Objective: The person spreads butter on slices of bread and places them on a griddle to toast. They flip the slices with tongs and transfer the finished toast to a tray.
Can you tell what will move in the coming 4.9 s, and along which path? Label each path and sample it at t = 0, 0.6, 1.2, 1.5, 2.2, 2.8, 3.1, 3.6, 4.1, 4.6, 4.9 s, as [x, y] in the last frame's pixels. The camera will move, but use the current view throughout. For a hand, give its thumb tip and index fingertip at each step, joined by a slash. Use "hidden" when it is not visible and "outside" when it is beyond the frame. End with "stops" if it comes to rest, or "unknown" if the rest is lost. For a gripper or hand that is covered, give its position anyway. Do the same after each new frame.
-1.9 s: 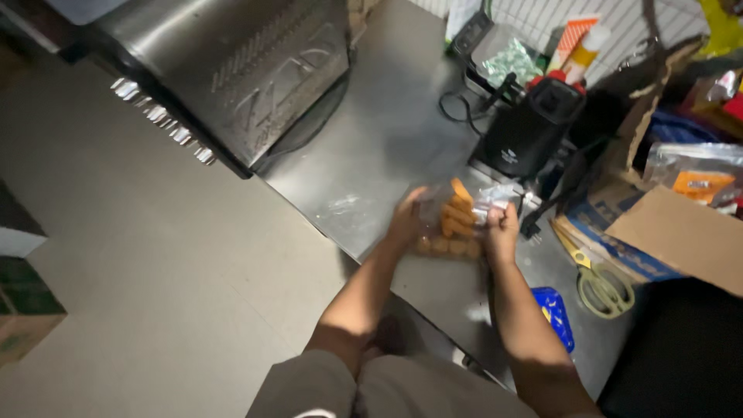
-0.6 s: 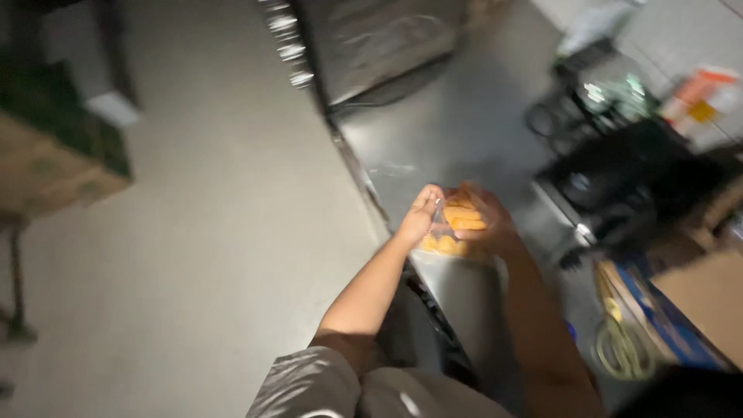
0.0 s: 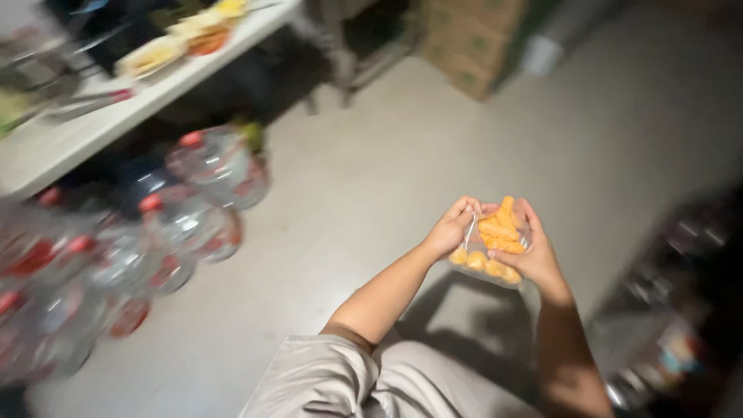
clear plastic bag of orange snacks: [495, 243] [281, 248] [184, 156] [160, 120] [84, 186] [26, 238] [7, 230] outside [14, 225] outside outside
metal tongs with red handle: [91, 104] [91, 104] [91, 104] [91, 104] [91, 104] [91, 104] [91, 104] [91, 104] outside outside [134, 0]
left hand: [474, 207]/[479, 212] [247, 243]/[253, 243] [153, 156]/[159, 154] [135, 128]/[139, 124] [49, 202]/[49, 197] [6, 261]/[6, 255] outside [7, 225]/outside [34, 218]/[16, 215] [38, 173]/[22, 173] [121, 97]/[109, 94]
right hand: [492, 251]/[521, 203] [288, 259]/[271, 213] [192, 166]/[178, 126] [167, 127]/[135, 95] [93, 186]/[62, 173] [31, 236]/outside [14, 232]/outside [88, 197]/[65, 173] [86, 182]/[75, 170] [123, 114]/[110, 103] [201, 43]/[212, 46]

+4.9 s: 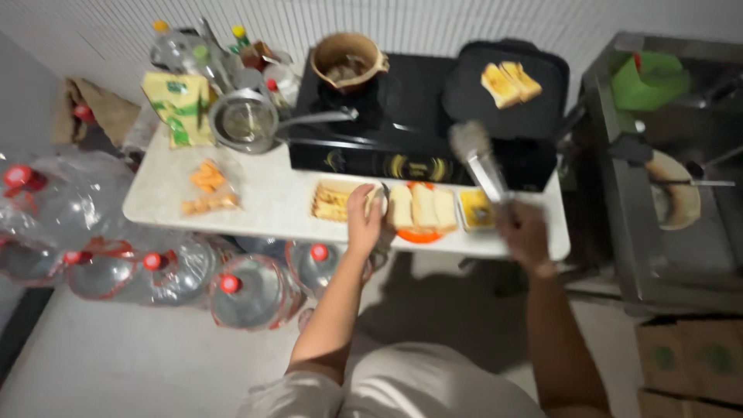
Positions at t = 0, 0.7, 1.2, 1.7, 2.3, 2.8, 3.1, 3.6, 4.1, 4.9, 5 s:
metal tongs with red handle: [484, 172] [549, 95] [553, 86] [602, 83] [568, 77] [585, 75] [597, 79] [591, 86] [592, 85] [585, 89] [577, 89]
toasted bread slice: [521, 81] [521, 81] [521, 81] [521, 81] [553, 51] [602, 21] stops
toasted bread slice: [499, 86] [499, 86] [495, 68] [485, 82] stops
left hand: [377, 200]/[371, 187] [445, 148]/[445, 137] [455, 139]/[456, 128] [460, 144]/[462, 132] [469, 145]/[473, 135] [464, 139]/[468, 129] [469, 138]/[473, 128] [467, 145]/[471, 135] [471, 141]/[475, 132] [463, 142]/[466, 134] [462, 143]/[466, 133]
right hand: [495, 211]/[503, 217] [567, 127]/[567, 106] [552, 123]/[559, 106] [606, 119]/[615, 93] [577, 115]/[580, 96] [587, 103]/[586, 114] [593, 121]/[605, 98] [594, 120]/[598, 102] [582, 125]/[590, 118] [593, 102]/[593, 119] [580, 102]/[581, 121]

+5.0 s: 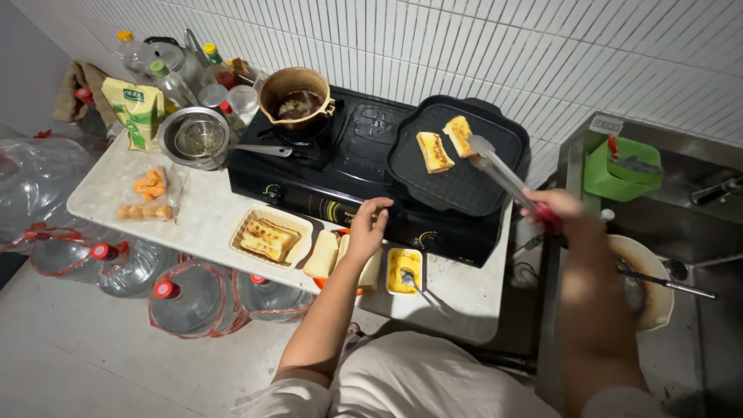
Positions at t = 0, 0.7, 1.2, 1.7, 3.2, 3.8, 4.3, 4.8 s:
metal tongs with red handle: [511, 181] [464, 152] [460, 162] [326, 232] [501, 204] [436, 177] [389, 200] [314, 205]
toasted bread slice: [460, 136] [431, 115] [398, 118] [244, 223] [261, 225] [261, 225] [261, 225] hidden
toasted bread slice: [434, 152] [434, 152] [434, 152] [434, 152] [434, 152] [405, 140] [331, 164] [262, 214]
left hand: [385, 211]/[390, 202] [367, 218]/[372, 210] [344, 225]/[346, 214] [274, 268]/[270, 259] [370, 213]/[366, 195] [352, 228]/[348, 212] [298, 245]/[289, 232] [253, 262]/[245, 250]
right hand: [525, 191]/[525, 210] [469, 159]/[466, 170] [473, 176]/[466, 184] [346, 236]/[349, 245] [519, 217]/[517, 237] [442, 185]/[440, 196] [409, 206]/[403, 214] [336, 203]/[337, 207]

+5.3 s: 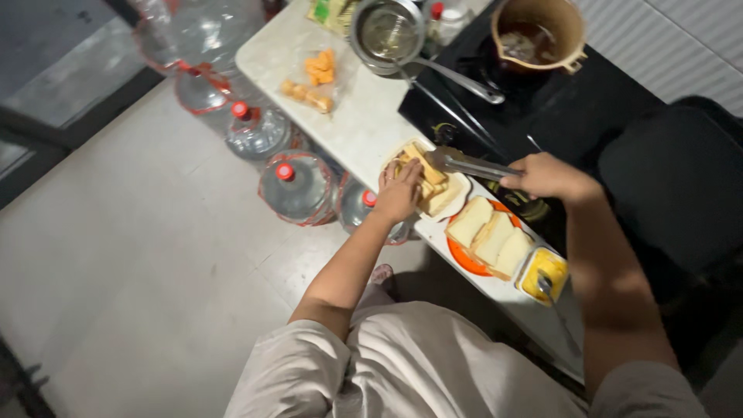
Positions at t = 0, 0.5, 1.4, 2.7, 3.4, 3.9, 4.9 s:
metal tongs with red handle: [478, 168] [563, 185] [582, 151] stops
metal spoon: [557, 311] [557, 311] hidden [562, 303] [562, 306] [582, 290] [531, 252]
left hand: [418, 190]/[419, 164] [431, 178]/[426, 152] [449, 204]/[451, 188] [511, 258]/[497, 224] [528, 306]/[538, 257] [513, 264]/[502, 225] [469, 219]/[461, 209]
right hand: [502, 183]/[507, 179] [578, 224]/[577, 217] [547, 196]/[583, 181] [564, 315]/[565, 305] [573, 325]/[561, 313] [585, 307]/[585, 299] [537, 268]/[535, 262]

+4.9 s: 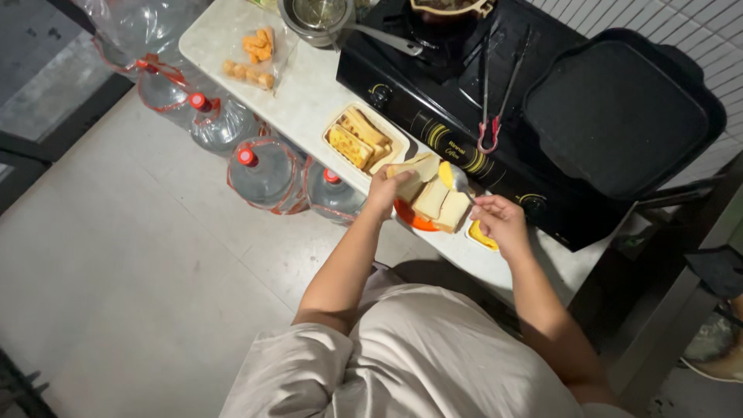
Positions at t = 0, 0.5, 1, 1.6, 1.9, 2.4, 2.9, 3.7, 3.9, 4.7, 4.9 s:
metal spoon: [467, 193] [449, 188] [462, 180] [462, 184] [489, 183] [490, 184] [487, 193] [669, 224] [665, 203] [628, 113] [629, 92]
white bread slice: [414, 173] [441, 155] [448, 163] [453, 166] [449, 166] [452, 165] [471, 156] [607, 83] [611, 84] [599, 96] [597, 97]
left hand: [410, 171]/[405, 165] [405, 146]/[435, 152] [411, 147]/[446, 155] [419, 152]/[447, 159] [413, 152]/[446, 158] [417, 150]/[450, 156] [440, 139]/[472, 143] [613, 122]/[612, 87] [610, 115]/[614, 78] [569, 110]/[562, 103] [568, 113]/[558, 104]
right hand: [476, 209]/[475, 204] [471, 198]/[467, 194] [477, 196]/[473, 191] [478, 200]/[471, 194] [500, 197]/[500, 189] [503, 198]/[500, 193] [502, 210]/[502, 204] [658, 244]/[665, 240] [657, 225]/[664, 218] [655, 115]/[647, 113] [656, 106]/[642, 101]

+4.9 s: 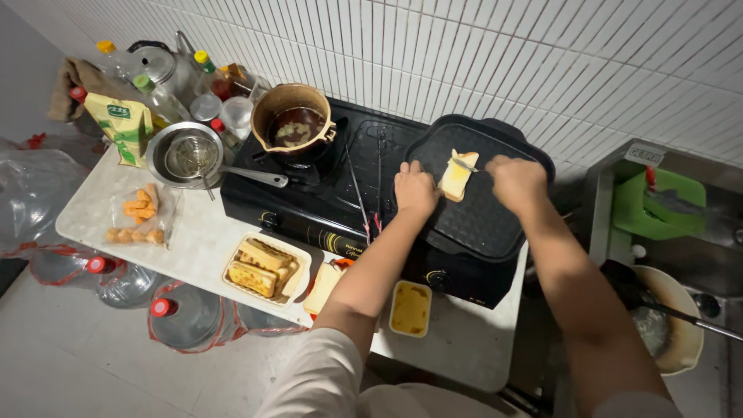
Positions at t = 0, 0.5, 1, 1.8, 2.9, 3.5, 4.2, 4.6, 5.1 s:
metal spoon: [476, 170] [467, 190] [491, 178] [480, 195] [480, 187] [419, 287] [433, 308] [432, 311] [418, 303]
white bread slice: [457, 175] [460, 177] [460, 178] [460, 178] [467, 158] stops
left hand: [441, 193]/[431, 188] [437, 191]/[422, 182] [435, 193]/[425, 187] [439, 197]/[429, 191] [344, 240]/[339, 230] [361, 307]/[344, 296] [378, 308]/[372, 295] [382, 304]/[375, 293] [376, 296]/[372, 289]
right hand: [499, 177]/[489, 174] [496, 187]/[483, 188] [519, 187]/[506, 181] [500, 195]/[493, 195] [491, 196]/[492, 190] [428, 299]/[427, 293] [444, 326]/[442, 322] [437, 326]/[437, 319] [425, 319]/[424, 310]

